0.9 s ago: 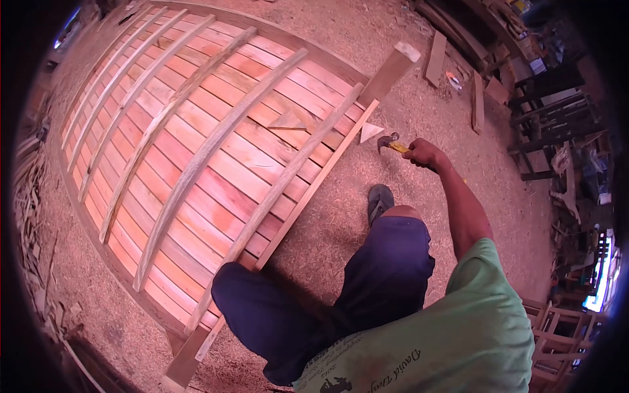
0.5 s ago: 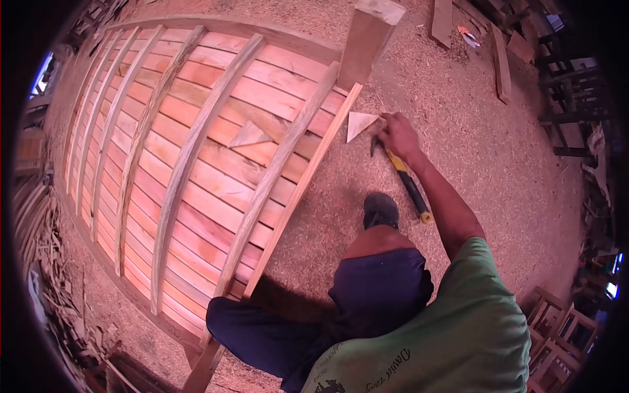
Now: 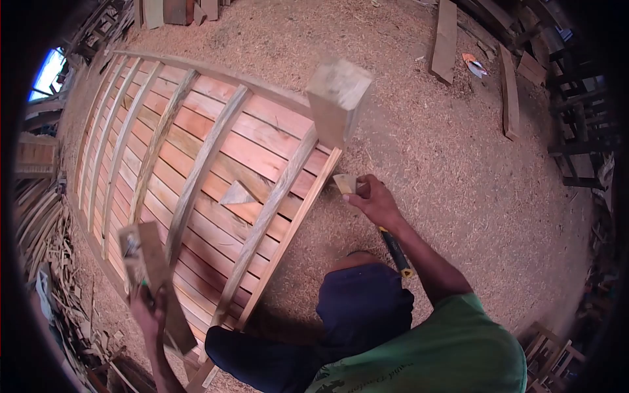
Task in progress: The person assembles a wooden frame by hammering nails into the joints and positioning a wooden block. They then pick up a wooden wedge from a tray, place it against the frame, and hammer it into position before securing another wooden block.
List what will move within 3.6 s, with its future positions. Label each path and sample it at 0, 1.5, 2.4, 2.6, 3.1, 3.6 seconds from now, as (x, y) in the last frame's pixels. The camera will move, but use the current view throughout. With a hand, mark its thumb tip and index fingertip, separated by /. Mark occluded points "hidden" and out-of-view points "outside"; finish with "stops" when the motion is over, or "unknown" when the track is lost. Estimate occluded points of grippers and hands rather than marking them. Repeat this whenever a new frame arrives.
claw hammer with yellow and black handle: (389, 241) hidden hidden hidden hidden (357, 44)
wooden compartment tray of nails and tools: (155, 285) (193, 201) stops
left hand: (160, 292)/(150, 293) (176, 246)/(173, 230) (191, 231)/(184, 226) (185, 229)/(182, 228) (167, 235)/(170, 234) (173, 137)/(176, 135)
right hand: (346, 199)/(358, 182) (344, 174)/(353, 162) (464, 260)/(472, 264) (477, 256)/(485, 261) (490, 190)/(498, 195) (372, 56)/(364, 52)

